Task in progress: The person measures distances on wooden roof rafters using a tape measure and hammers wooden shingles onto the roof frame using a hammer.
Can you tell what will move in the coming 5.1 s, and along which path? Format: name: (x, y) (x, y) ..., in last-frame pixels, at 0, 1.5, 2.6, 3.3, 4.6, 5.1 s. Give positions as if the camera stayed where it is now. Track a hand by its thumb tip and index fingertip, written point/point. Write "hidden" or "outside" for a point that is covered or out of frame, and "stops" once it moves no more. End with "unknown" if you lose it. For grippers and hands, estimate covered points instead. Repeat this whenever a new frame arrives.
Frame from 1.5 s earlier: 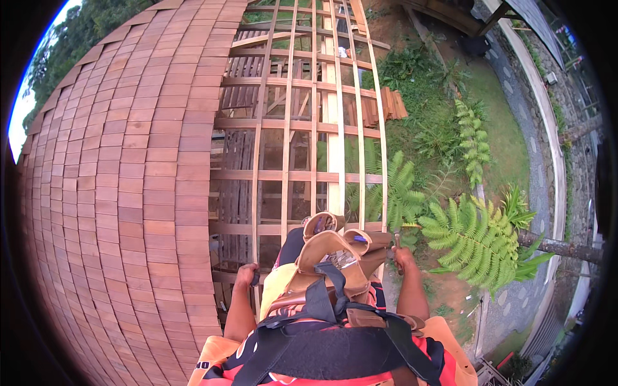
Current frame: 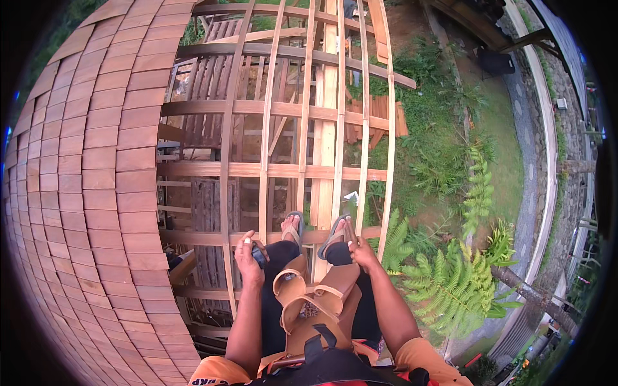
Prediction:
tape measure with black case and yellow blade: (258, 257) (254, 205) (279, 188) (377, 190) (347, 166) (352, 167)
hatchet-style hammer with wooden handle: (352, 236) (334, 133) (334, 141) stops
left hand: (247, 238)/(253, 233) (247, 194)/(256, 190) (273, 179)/(275, 178) (168, 151)/(173, 156) (260, 153)/(257, 158) (261, 154)/(262, 158)
right hand: (349, 243)/(349, 244) (329, 148)/(338, 138) (276, 186)/(272, 172) (398, 182)/(396, 180) (350, 163)/(349, 160) (355, 165)/(353, 159)

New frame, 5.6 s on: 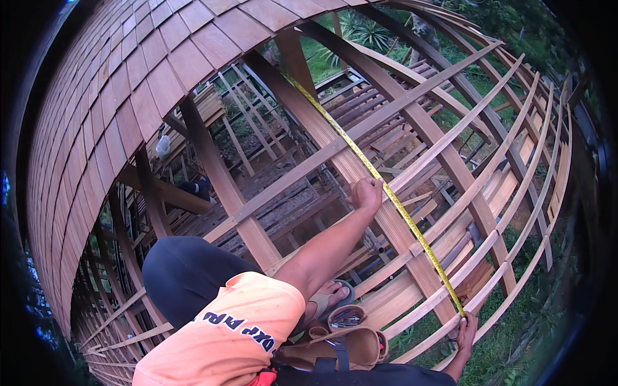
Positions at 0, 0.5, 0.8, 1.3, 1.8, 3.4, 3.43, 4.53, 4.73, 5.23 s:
tape measure with black case and yellow blade: (464, 318) (465, 316) (469, 317) (469, 316) (468, 316) (470, 318) (470, 318) (477, 346) stops
left hand: (382, 181)/(379, 188) (385, 185)/(381, 190) (386, 185)/(381, 190) (386, 184)/(379, 187) (386, 187)/(380, 189) (388, 185)/(382, 189) (388, 185)/(382, 189) (366, 167)/(360, 176) (363, 163)/(355, 171) (363, 163)/(358, 170)
right hand: (465, 319)/(466, 314) (466, 316)/(467, 311) (470, 317)/(470, 312) (470, 316)/(470, 311) (469, 317)/(470, 312) (471, 318)/(472, 312) (471, 318)/(473, 312) (468, 343)/(473, 340) (466, 346)/(470, 344) (465, 348)/(470, 345)

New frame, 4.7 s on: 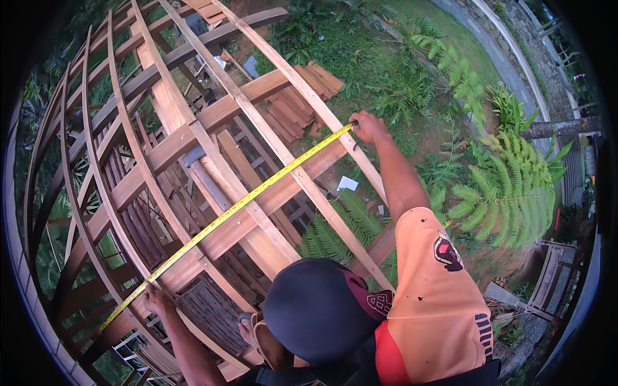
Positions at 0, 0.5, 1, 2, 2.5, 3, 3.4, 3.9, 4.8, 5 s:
tape measure with black case and yellow blade: (354, 124) (357, 125) (343, 150) (245, 239) (200, 236) outside hidden hidden hidden hidden
hatchet-style hammer with wooden handle: (203, 177) (203, 177) (203, 177) (210, 159) (275, 230) (465, 254) (355, 357) hidden hidden hidden
left hand: (144, 281)/(152, 288) (145, 280)/(151, 285) (145, 283)/(146, 283) (189, 246)/(206, 239) (143, 249)/(159, 240) unknown
right hand: (355, 129)/(353, 122) (357, 129)/(356, 122) (339, 157)/(332, 146) (225, 173)/(212, 164) (250, 221)/(227, 193) (492, 261)/(470, 233) (472, 369)/(455, 337) outside outside outside

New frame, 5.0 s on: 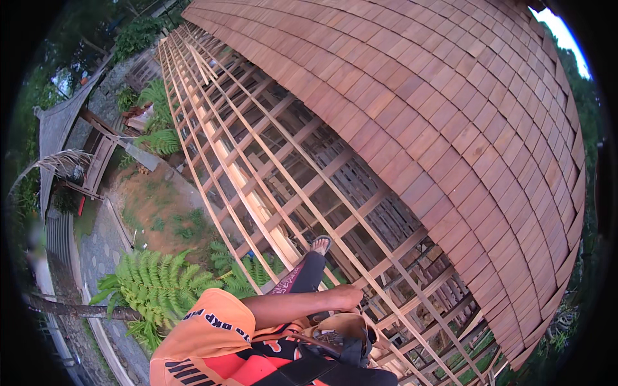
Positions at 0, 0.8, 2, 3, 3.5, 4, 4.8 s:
tape measure with black case and yellow blade: (357, 293) (284, 169) hidden hidden (190, 51) stops
hatchet-style hammer with wooden handle: hidden hidden (333, 110) (295, 104) (280, 102) (264, 82) (250, 74)
left hand: (355, 310)/(349, 304) (302, 191)/(301, 187) (245, 219)/(247, 221) (185, 160)/(186, 162) (182, 130)/(184, 131) (197, 146)/(197, 148) (183, 116)/(185, 118)
right hand: (369, 335)/(373, 333) (386, 242)/(387, 238) (329, 121)/(333, 120) (289, 117)/(297, 119) (278, 107)/(283, 109) (267, 83)/(270, 87) (248, 78)/(254, 81)

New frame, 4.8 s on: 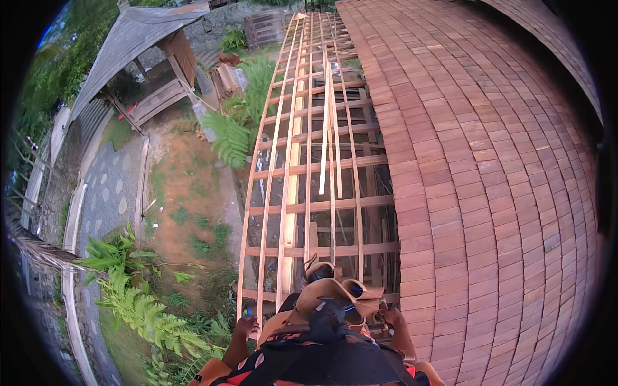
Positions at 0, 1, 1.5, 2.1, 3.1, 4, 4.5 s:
hatchet-style hammer with wooden handle: (385, 313) (407, 229) hidden hidden (345, 83) (333, 80) (342, 82)
left hand: (257, 317)/(259, 320) (272, 266)/(271, 270) (274, 263)/(276, 265) (247, 156)/(248, 161) (265, 97)/(265, 98) (258, 75)/(258, 76) (272, 72)/(272, 75)
right hand: (379, 311)/(381, 318) (400, 230)/(405, 236) (388, 224)/(391, 230) (360, 163)/(366, 167) (341, 83)/(348, 86) (328, 79)/(333, 84) (335, 80)/(339, 86)

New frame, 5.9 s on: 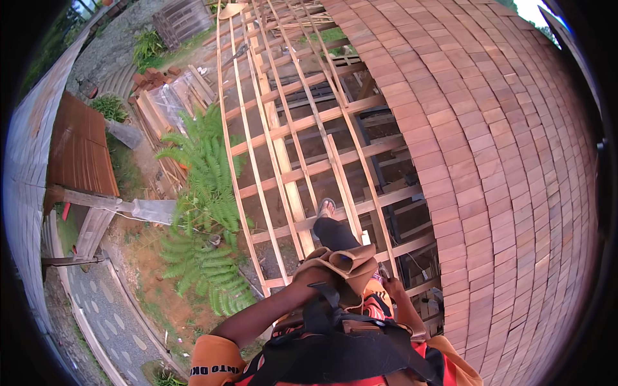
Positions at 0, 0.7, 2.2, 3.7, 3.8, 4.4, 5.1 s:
hatchet-style hammer with wooden handle: (385, 276) (377, 189) (314, 107) (310, 89) (313, 90) (344, 109) (347, 106)
left hand: (328, 274)/(335, 264) (312, 214)/(312, 211) (243, 118)/(253, 124) (279, 96)/(279, 100) (280, 97)/(281, 101) (282, 116)/(281, 120) (274, 117)/(275, 117)
right hand: (375, 275)/(381, 278) (370, 192)/(376, 196) (313, 113)/(314, 117) (311, 99)/(315, 97) (313, 100)/(317, 99) (340, 116)/(347, 112) (342, 114)/(349, 113)

